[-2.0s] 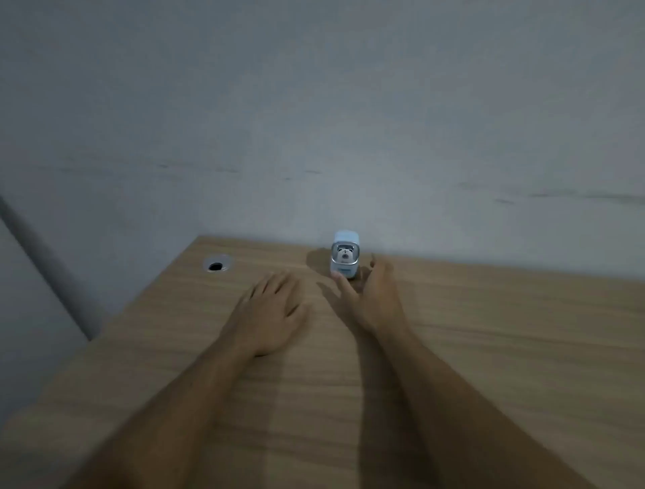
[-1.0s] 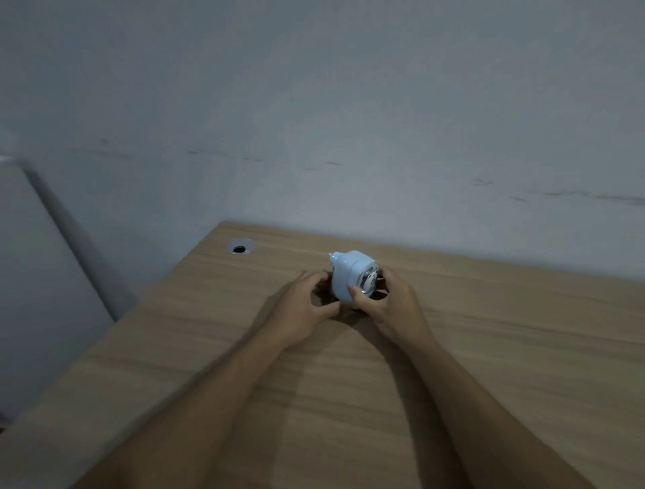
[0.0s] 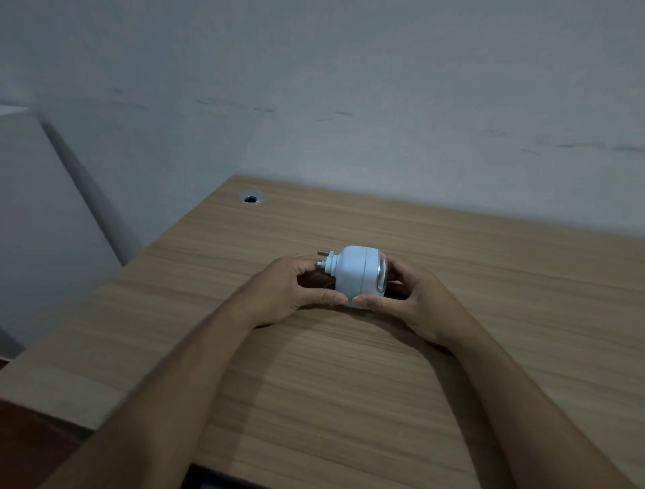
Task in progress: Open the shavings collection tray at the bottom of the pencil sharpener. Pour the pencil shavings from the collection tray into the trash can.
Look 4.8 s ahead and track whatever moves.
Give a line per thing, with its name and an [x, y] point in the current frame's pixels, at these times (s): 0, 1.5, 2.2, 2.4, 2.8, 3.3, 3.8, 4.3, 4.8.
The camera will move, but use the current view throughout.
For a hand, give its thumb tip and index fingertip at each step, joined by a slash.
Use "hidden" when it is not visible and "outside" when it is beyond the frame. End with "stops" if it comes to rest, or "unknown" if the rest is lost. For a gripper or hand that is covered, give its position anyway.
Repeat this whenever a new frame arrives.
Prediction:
light blue pencil sharpener: [358, 274] [380, 279] stops
light blue shavings tray: hidden [305, 284] [168, 243] [68, 267] outside outside outside outside outside
left hand: [341, 296]/[345, 270] [282, 297]/[292, 266] [142, 265]/[155, 228] [35, 294]/[52, 247] outside outside outside outside outside
right hand: [361, 301]/[362, 256] [379, 301]/[386, 257] [159, 267]/[183, 207] [61, 294]/[91, 247] outside outside outside outside outside

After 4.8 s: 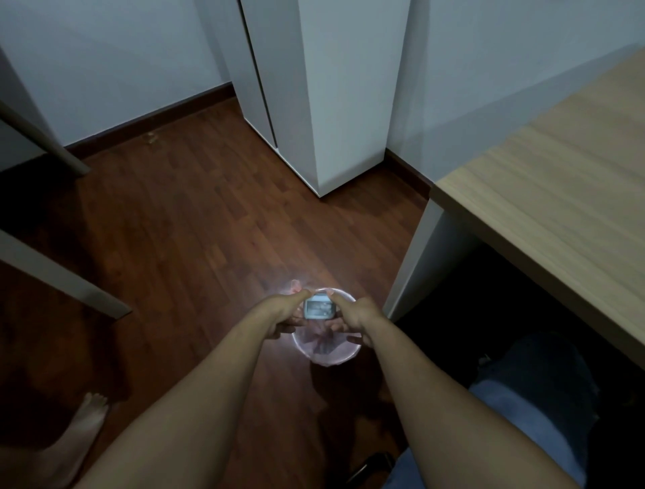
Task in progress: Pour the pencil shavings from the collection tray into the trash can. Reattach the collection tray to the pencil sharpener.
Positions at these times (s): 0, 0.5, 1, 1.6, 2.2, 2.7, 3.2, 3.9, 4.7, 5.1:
light blue shavings tray: [319, 308] [323, 307] [324, 303] [324, 215] [526, 74] outside outside outside hidden hidden
left hand: [312, 290]/[306, 315] [316, 290]/[311, 311] [315, 316]/[316, 295] [313, 234]/[315, 208] [493, 88]/[490, 51] outside outside outside outside outside
right hand: [330, 290]/[328, 312] [334, 292]/[333, 312] [332, 319]/[337, 299] [336, 236]/[345, 208] [554, 94]/[566, 69] outside outside outside outside outside

